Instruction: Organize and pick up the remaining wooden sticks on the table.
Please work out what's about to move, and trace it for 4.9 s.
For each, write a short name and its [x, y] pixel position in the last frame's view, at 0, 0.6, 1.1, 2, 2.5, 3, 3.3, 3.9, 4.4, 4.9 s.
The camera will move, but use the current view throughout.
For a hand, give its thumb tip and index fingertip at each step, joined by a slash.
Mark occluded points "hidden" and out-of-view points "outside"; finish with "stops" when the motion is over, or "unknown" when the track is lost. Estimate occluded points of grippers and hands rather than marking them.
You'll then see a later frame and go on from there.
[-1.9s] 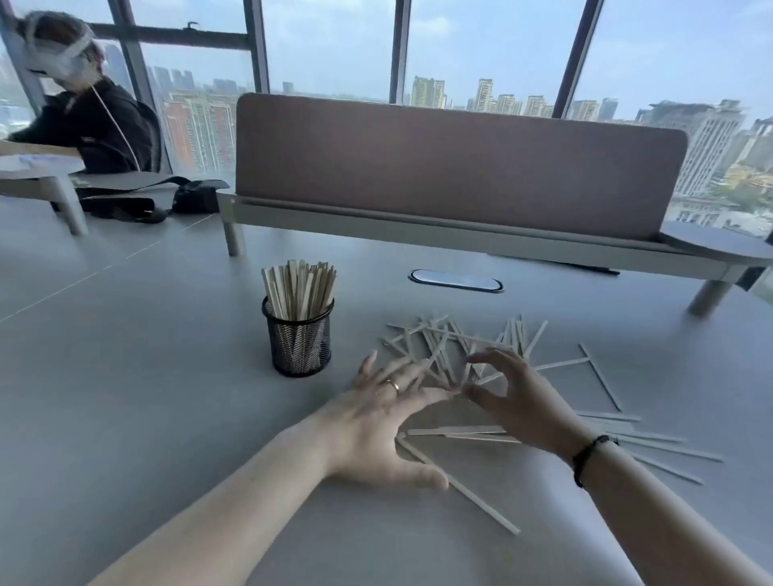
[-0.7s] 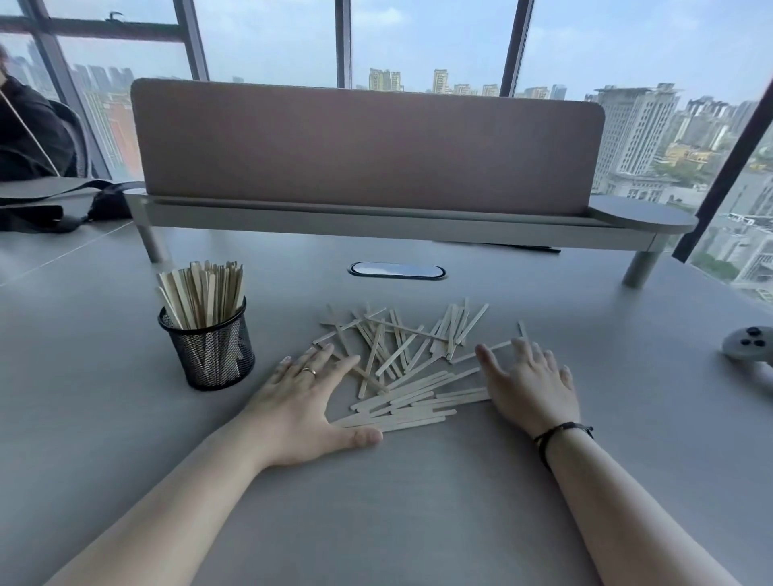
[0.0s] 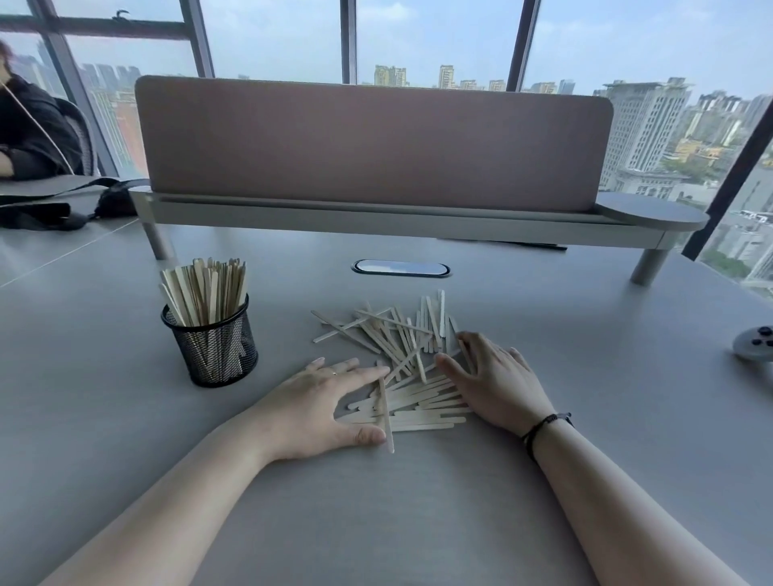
bundle of wooden sticks: hidden hidden hidden [316, 368] [330, 377] [328, 382] [317, 385] [295, 351] [271, 323] [240, 326]
left hand: [390, 433]/[396, 360] [368, 402]/[384, 355] [378, 414]/[360, 338] [390, 411]/[355, 394] [351, 413]/[329, 380] [365, 402]/[323, 392] [360, 382]/[309, 390] [320, 342]/[315, 356] [320, 307]/[300, 319] [275, 286]/[242, 333]
right hand: [439, 353]/[456, 340] [408, 313]/[431, 301] [387, 364]/[377, 338] [377, 437]/[390, 371] [394, 415]/[398, 373] [356, 426]/[380, 364] [360, 427]/[385, 387] [384, 391]/[413, 399] [378, 384]/[407, 394] [352, 411]/[397, 399]

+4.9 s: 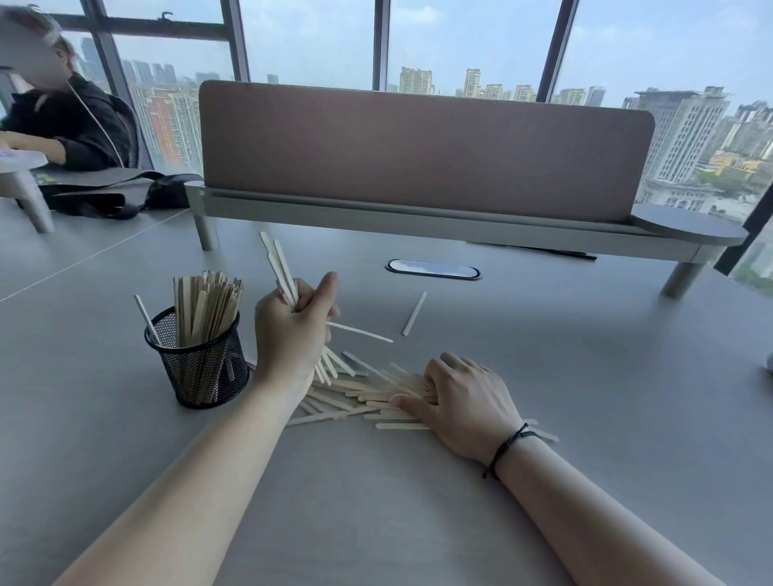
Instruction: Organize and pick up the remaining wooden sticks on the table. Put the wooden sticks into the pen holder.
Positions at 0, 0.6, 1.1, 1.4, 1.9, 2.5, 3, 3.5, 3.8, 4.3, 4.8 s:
bundle of wooden sticks: [300, 313] [306, 324] [327, 334] [345, 365] [321, 350] [310, 338] [333, 361] [329, 363] [330, 368] [148, 256] [171, 308]
bundle of wooden sticks: [425, 399] [425, 400] [428, 399] [434, 395] [430, 358] [411, 289] [412, 315] [417, 367] [418, 382] [212, 261] [195, 314]
left hand: [330, 279]/[302, 319] [313, 263]/[296, 322] [361, 286]/[327, 336] [386, 316]/[339, 353] [336, 278]/[308, 334] [320, 270]/[294, 324] [363, 301]/[334, 341] [359, 300]/[334, 346] [363, 306]/[330, 353] [94, 124]/[81, 201] [137, 199]/[156, 225]
right hand: [394, 398]/[434, 391] [393, 387]/[436, 394] [393, 388]/[440, 395] [399, 392]/[458, 399] [388, 342]/[443, 364] [377, 284]/[417, 322] [374, 298]/[402, 342] [394, 304]/[407, 355] [378, 321]/[418, 360] [204, 156]/[223, 219] [169, 232]/[181, 244]

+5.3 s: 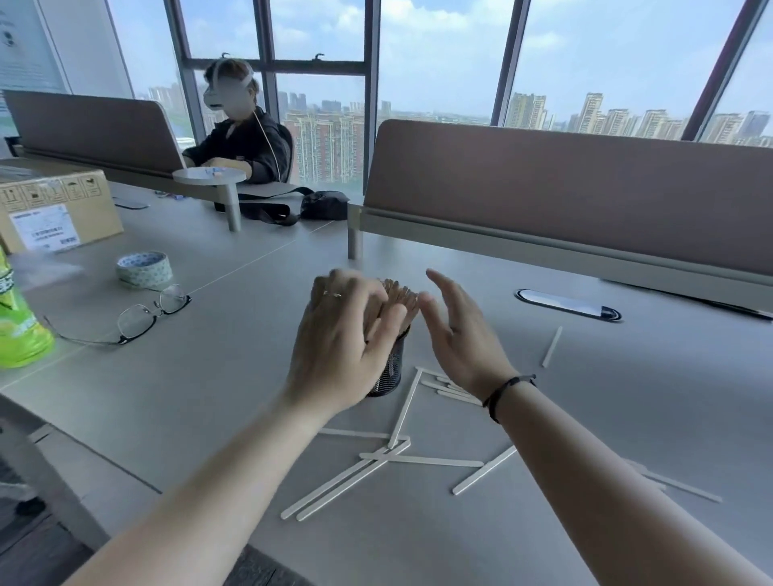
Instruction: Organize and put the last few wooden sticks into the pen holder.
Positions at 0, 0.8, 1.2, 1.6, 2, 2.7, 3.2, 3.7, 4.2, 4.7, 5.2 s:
left hand: [395, 303]/[380, 299] [537, 488]/[512, 391] [598, 464]/[588, 405] [543, 426]/[508, 346] [550, 441]/[531, 369] [518, 386]/[494, 357] [577, 425]/[542, 369] [543, 430]/[544, 392] [537, 426]/[532, 382] [560, 452]/[547, 383] [560, 440]/[563, 424]
right hand: [424, 295]/[427, 275] [537, 449]/[552, 390] [569, 415]/[567, 391] [580, 392]/[590, 381] [558, 399]/[573, 385] [568, 439]/[573, 388] [513, 436]/[535, 369] [550, 375]/[536, 365] [542, 362]/[536, 364] [562, 427]/[561, 382] [544, 451]/[548, 397]

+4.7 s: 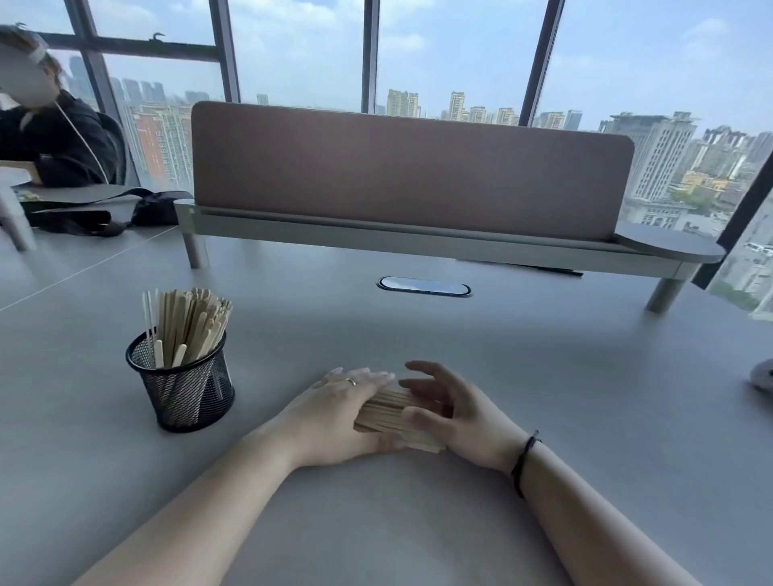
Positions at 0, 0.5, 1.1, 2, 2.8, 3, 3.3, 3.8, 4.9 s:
small bundle of wooden sticks: hidden [383, 412] [391, 397] [303, 332] [309, 338] [317, 342] [324, 348] [310, 341] [378, 412]
small bundle of wooden sticks: hidden [418, 423] [417, 421] [370, 427] [382, 434] [385, 441] [390, 450] [392, 422] [474, 370]
left hand: [404, 442]/[395, 370] [405, 429]/[409, 411] [394, 397]/[390, 406] [331, 312]/[305, 359] [335, 320]/[310, 362] [343, 326]/[312, 365] [352, 331]/[317, 370] [338, 319]/[311, 362] [397, 416]/[391, 414]
right hand: [403, 415]/[402, 368] [388, 445]/[394, 386] [402, 435]/[408, 372] [366, 427]/[376, 415] [384, 427]/[378, 422] [392, 434]/[382, 434] [396, 441]/[397, 442] [391, 418]/[387, 417] [448, 330]/[477, 384]

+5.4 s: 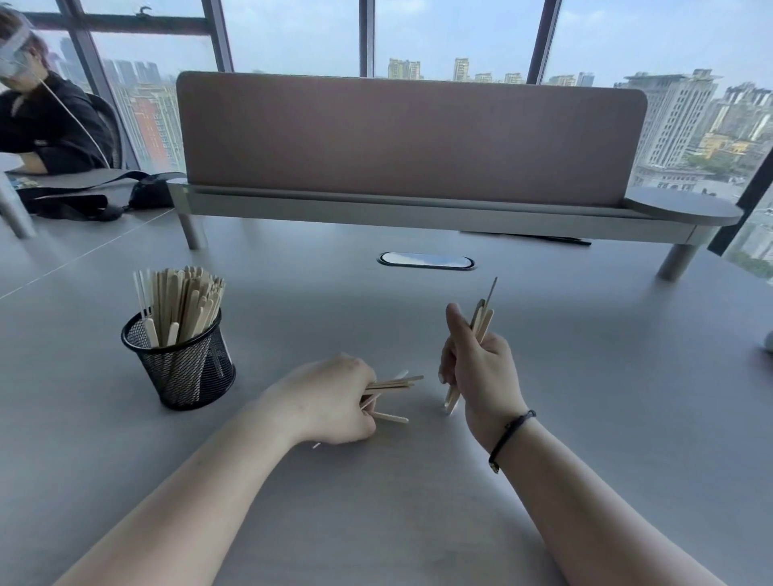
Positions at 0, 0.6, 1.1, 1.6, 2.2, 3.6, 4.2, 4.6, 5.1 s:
black mesh pen holder: [184, 364] [184, 364] [184, 364] [184, 364] [184, 364] [310, 369] [361, 374] [362, 378] [371, 385]
small bundle of wooden sticks: [366, 390] [354, 339] [337, 364] [314, 375] [135, 300] hidden hidden hidden hidden
small bundle of wooden sticks: [469, 356] [469, 362] [461, 366] [413, 378] [167, 290] hidden hidden hidden hidden
left hand: [360, 414]/[358, 414] [363, 345]/[348, 351] [374, 326]/[346, 340] [348, 284]/[309, 350] [101, 212]/[113, 255] [343, 348]/[283, 269] [400, 367]/[329, 283] [396, 367]/[348, 307] [400, 378]/[359, 312]
right hand: [449, 305]/[464, 363] [442, 311]/[469, 357] [431, 315]/[460, 358] [387, 314]/[422, 355] [176, 179]/[169, 230] [397, 373]/[401, 393] [377, 275]/[365, 240] [339, 284]/[360, 253] [312, 304]/[326, 264]

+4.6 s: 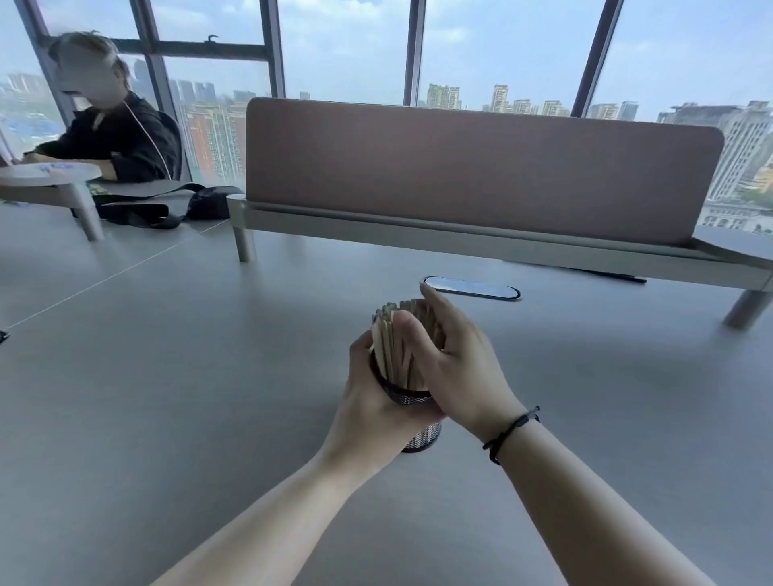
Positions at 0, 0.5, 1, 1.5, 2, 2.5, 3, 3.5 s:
black mesh pen holder: [408, 410] [417, 418] [422, 403] [423, 405] [419, 398] [409, 368] [396, 292] [395, 276]
left hand: [449, 405]/[401, 336] [453, 416]/[411, 342] [450, 420]/[407, 352] [432, 437]/[400, 365] [445, 431]/[399, 373] [427, 395]/[386, 350] [395, 309]/[381, 282] [391, 291]/[387, 274]
right hand: [400, 315]/[418, 283] [374, 335]/[385, 292] [419, 351]/[456, 283] [440, 384]/[462, 345] [467, 367]/[439, 377] [405, 391]/[419, 358] [384, 301]/[409, 283] [384, 284]/[407, 271]

